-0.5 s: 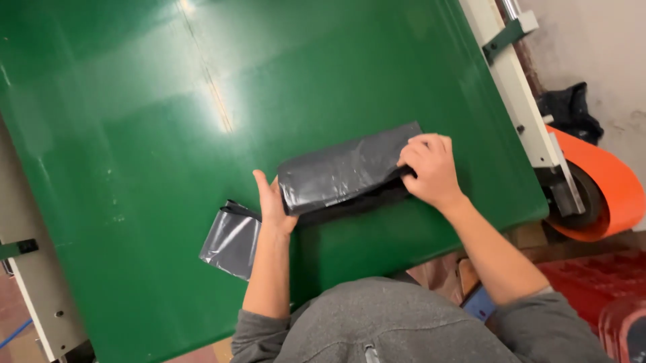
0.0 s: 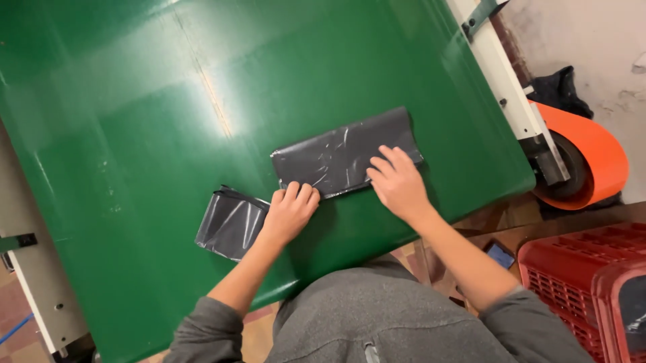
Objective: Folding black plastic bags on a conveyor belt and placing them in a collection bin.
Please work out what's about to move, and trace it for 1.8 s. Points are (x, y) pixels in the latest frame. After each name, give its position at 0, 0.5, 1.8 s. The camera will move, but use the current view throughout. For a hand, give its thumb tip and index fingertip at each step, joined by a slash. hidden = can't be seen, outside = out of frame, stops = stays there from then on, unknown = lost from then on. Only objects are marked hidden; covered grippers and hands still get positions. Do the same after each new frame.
black plastic bag: (345, 154) (366, 182) (273, 191)
left hand: (312, 202)/(311, 190) (357, 176)/(357, 183) (256, 179)/(234, 165)
right hand: (377, 182)/(374, 170) (375, 214)/(369, 203) (288, 194)/(302, 164)

